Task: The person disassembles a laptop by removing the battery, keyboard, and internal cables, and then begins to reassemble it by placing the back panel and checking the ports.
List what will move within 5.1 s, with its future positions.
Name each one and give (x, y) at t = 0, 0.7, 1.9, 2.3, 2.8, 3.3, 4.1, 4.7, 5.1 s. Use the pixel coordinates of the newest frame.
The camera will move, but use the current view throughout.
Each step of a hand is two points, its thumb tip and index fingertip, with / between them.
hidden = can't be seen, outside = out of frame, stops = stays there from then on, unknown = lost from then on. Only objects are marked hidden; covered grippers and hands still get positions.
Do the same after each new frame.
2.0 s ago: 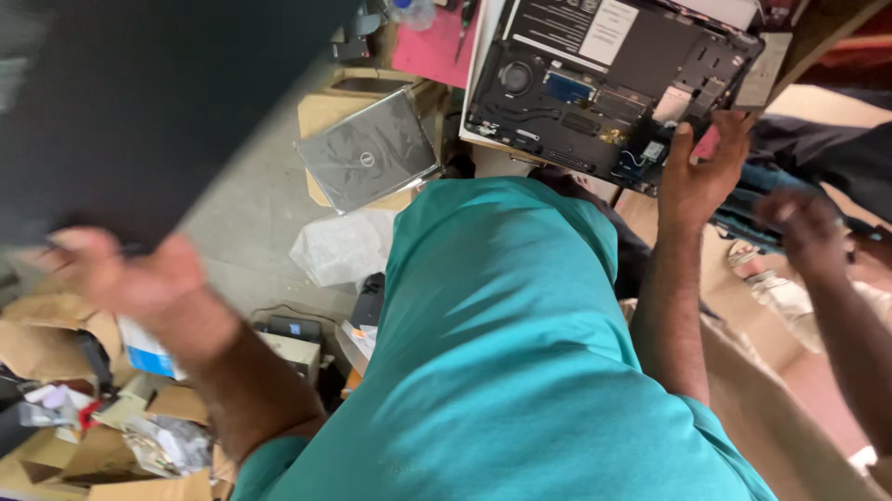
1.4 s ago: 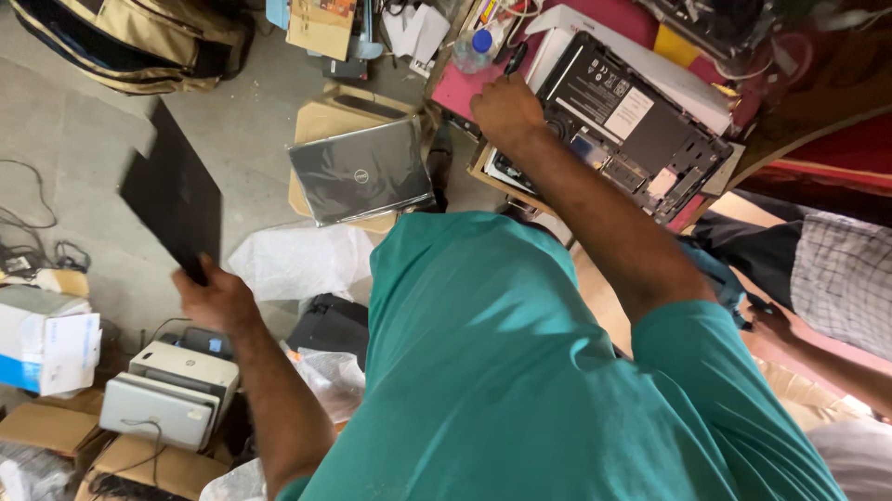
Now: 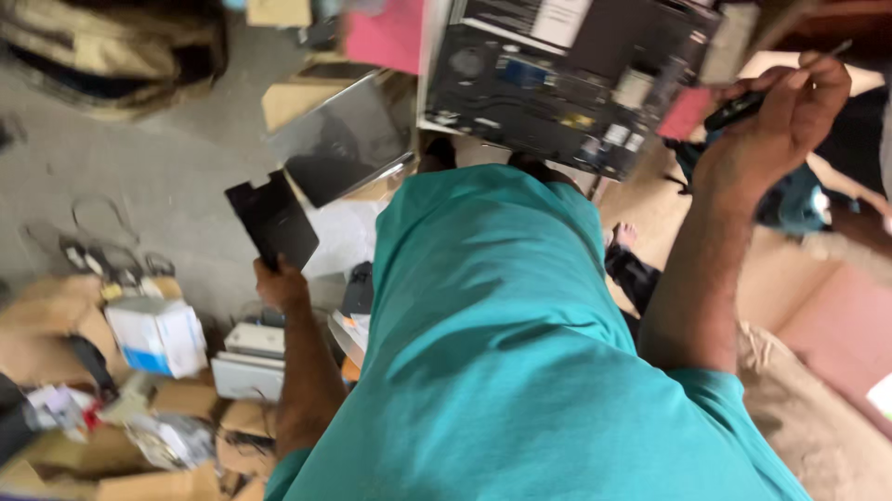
black laptop bottom cover: (273, 221) (256, 179) (312, 280) (282, 236) (263, 211) (271, 209) (251, 196) (253, 192) (255, 201)
black and green screwdriver: (760, 95) (768, 132) hidden (793, 49) (787, 92) (740, 91) (673, 119) (644, 90) (645, 88)
left hand: (283, 257)/(272, 260) (262, 225)/(251, 228) (319, 304)/(309, 310) (291, 269)/(283, 276) (272, 253)/(262, 258) (278, 248)/(271, 254) (262, 237)/(257, 241) (260, 234)/(254, 239) (263, 239)/(257, 247)
right hand: (787, 73)/(790, 74) (763, 121)/(765, 127) unknown

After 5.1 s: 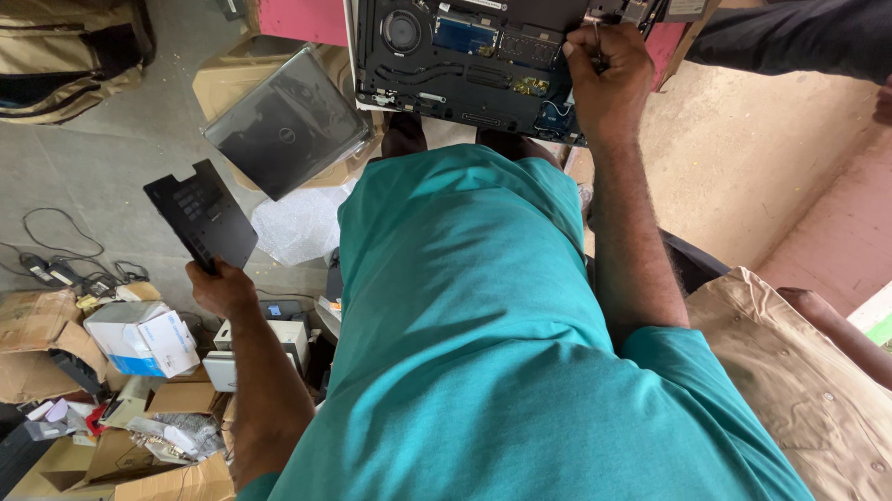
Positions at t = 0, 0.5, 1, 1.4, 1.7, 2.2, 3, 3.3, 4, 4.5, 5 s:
black and green screwdriver: (598, 53) (604, 52) (621, 65) (621, 70) (618, 72) (601, 53) (598, 56) (599, 57) (598, 55) (594, 49) hidden
left hand: (217, 255)/(213, 263) (219, 256)/(214, 263) (219, 253)/(213, 258) (216, 243)/(210, 250) (219, 253)/(214, 259) (216, 249)/(213, 256) (223, 249)/(220, 254) (224, 250)/(219, 254) (226, 252)/(222, 257) (228, 250)/(223, 254) (233, 247)/(227, 251)
right hand: (571, 46)/(575, 38) (573, 53)/(583, 33) (605, 52)/(603, 50) (613, 74)/(613, 33) (611, 68)/(609, 53) (610, 66)/(601, 56) (611, 68)/(602, 57) (610, 68)/(601, 60) (611, 69)/(604, 60) (615, 57)/(604, 60) (607, 58)/(597, 54)

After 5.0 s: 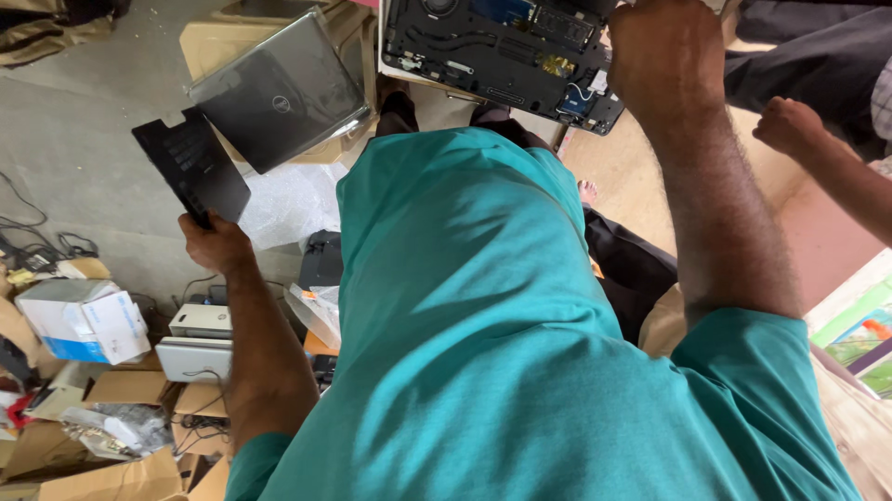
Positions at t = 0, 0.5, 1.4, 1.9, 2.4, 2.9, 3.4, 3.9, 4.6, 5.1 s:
black laptop bottom cover: (192, 167) (124, 171) (74, 127) (79, 119) (73, 112) (66, 107) (74, 106) (71, 101) (80, 99) (82, 105)
black and green screwdriver: hidden hidden (619, 29) (619, 32) (620, 38) (609, 46) (615, 53) (616, 46) (620, 28) (613, 29)
left hand: (211, 212)/(204, 216) (167, 219)/(154, 224) (123, 188)/(114, 193) (129, 182)/(121, 186) (126, 174)/(119, 180) (126, 170)/(116, 171) (130, 167)/(117, 168) (126, 164)/(112, 165) (132, 163)/(118, 165) (137, 168)/(124, 169)
right hand: (639, 45)/(630, 40) (625, 26)/(634, 7) (646, 25)/outside (634, 12)/outside (645, 21)/outside (634, 36)/outside (633, 40)/outside (631, 55)/outside (634, 34)/(635, 28) (637, 19)/outside

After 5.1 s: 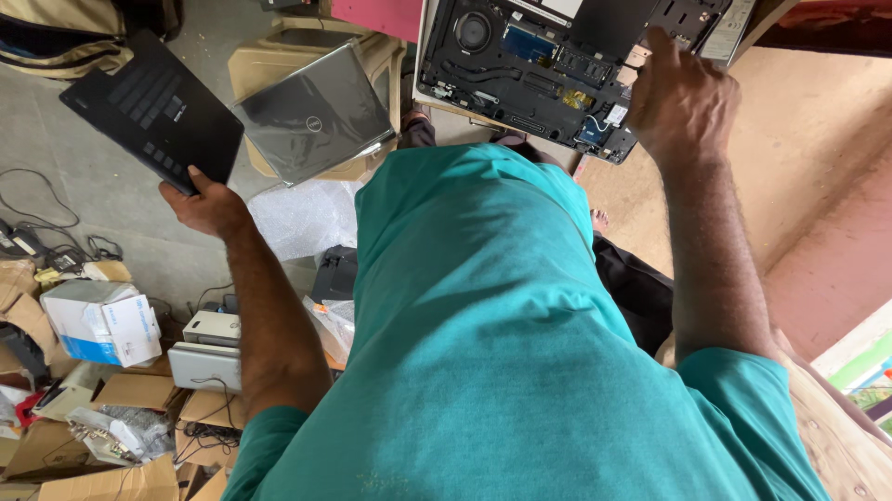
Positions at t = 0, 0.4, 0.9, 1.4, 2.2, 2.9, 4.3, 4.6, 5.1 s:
black laptop bottom cover: (155, 111) (156, 113) (159, 113) (158, 107) (156, 109) (151, 108) (148, 110) (145, 105) outside
black and green screwdriver: (638, 68) (639, 71) (636, 72) (652, 71) (644, 68) (644, 69) (641, 66) (641, 67) (803, 133)
left hand: (193, 170)/(181, 170) (193, 171)/(183, 171) (193, 168)/(182, 170) (192, 167)/(181, 166) (194, 167)/(181, 170) (190, 168)/(178, 170) (188, 169)/(177, 174) (188, 169)/(174, 172) (23, 244)/outside
right hand: (661, 60)/(657, 43) (654, 66)/(663, 29) (649, 63)/(664, 33) (670, 65)/(674, 31) (659, 66)/(667, 29) (662, 57)/(662, 32) (652, 59)/(658, 27) (655, 61)/(663, 21) (836, 95)/(839, 104)

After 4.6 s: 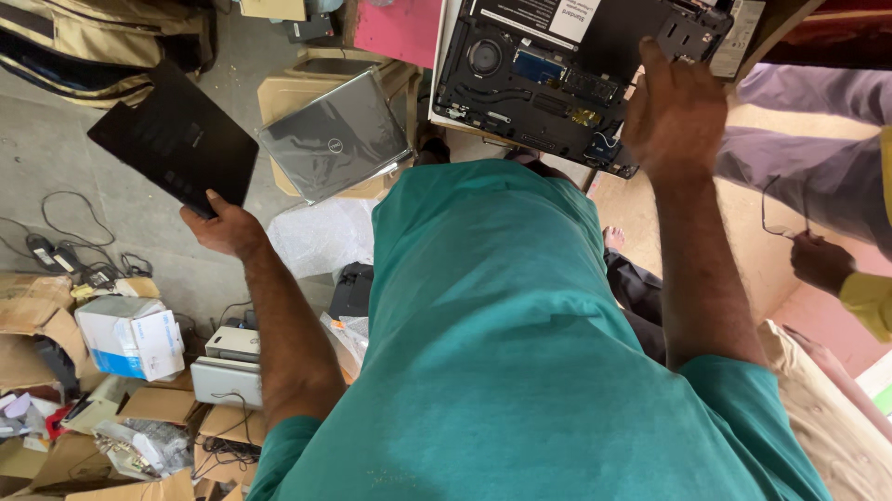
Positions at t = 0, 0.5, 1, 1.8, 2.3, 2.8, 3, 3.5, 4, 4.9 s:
black laptop bottom cover: (174, 136) (36, 197) outside outside outside outside outside (630, 7) (634, 8) (632, 19)
black and green screwdriver: (634, 86) (799, 146) (764, 141) (721, 136) (700, 105) (721, 99) (725, 105) (713, 105) (711, 111) (710, 118)
left hand: (212, 193)/(200, 196) (65, 265)/(41, 284) outside (482, 60)/(479, 17) (506, 28)/outside (536, 9)/outside (535, 23)/outside (533, 35)/(490, 7) (531, 37)/outside (533, 40)/outside
right hand: (647, 80)/(652, 43) (829, 108)/(832, 116) (609, 111)/(652, 61) (744, 112)/(723, 107) (687, 85)/(691, 89) (695, 88)/(749, 44) (698, 95)/(752, 48) (686, 98)/(740, 49) (686, 104)/(739, 59) (687, 109)/(739, 65)

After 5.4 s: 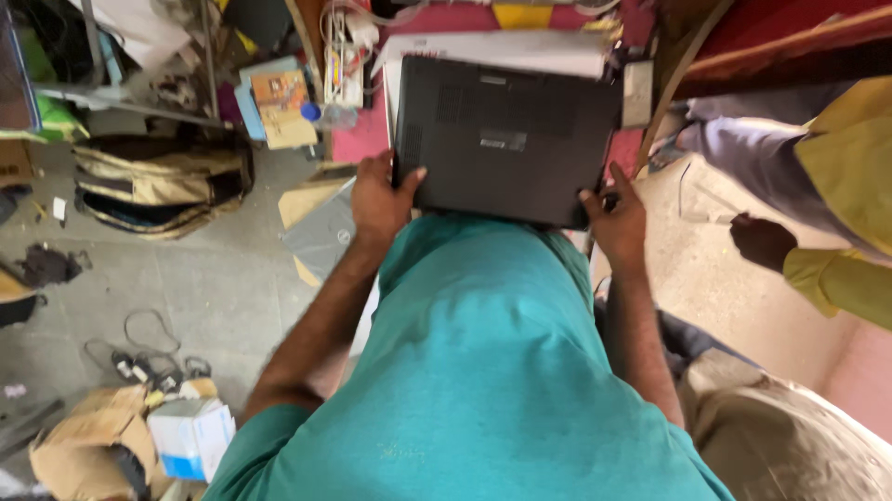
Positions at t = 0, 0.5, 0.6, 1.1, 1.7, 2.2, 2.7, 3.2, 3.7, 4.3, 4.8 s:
black laptop bottom cover: (505, 141) (523, 127) (522, 126) (434, 122) (485, 141) (438, 136) (484, 135) (482, 137) (489, 138) (491, 136) (504, 144)
black and green screwdriver: (606, 202) (651, 183) (652, 183) (624, 181) (582, 177) (580, 166) (601, 167) (589, 170) (592, 174) (593, 169) (613, 120)
left hand: (421, 175)/(390, 152) (401, 141)/(389, 106) (392, 143)/(380, 106) (356, 177)/(325, 133) (460, 145)/(484, 81) (346, 118)/(312, 82) (401, 139)/(372, 107) (407, 128)/(379, 104) (415, 130)/(386, 101) (419, 135)/(389, 105) (436, 142)/(396, 109)
right hand: (581, 196)/(608, 164) (629, 152)/(637, 129) (632, 156)/(639, 132) (648, 189)/(653, 171) (550, 167)/(560, 150) (560, 162)/(562, 160) (585, 154)/(602, 135) (578, 159)/(602, 131) (583, 163)/(607, 132) (579, 162)/(606, 136) (594, 118)/(621, 79)

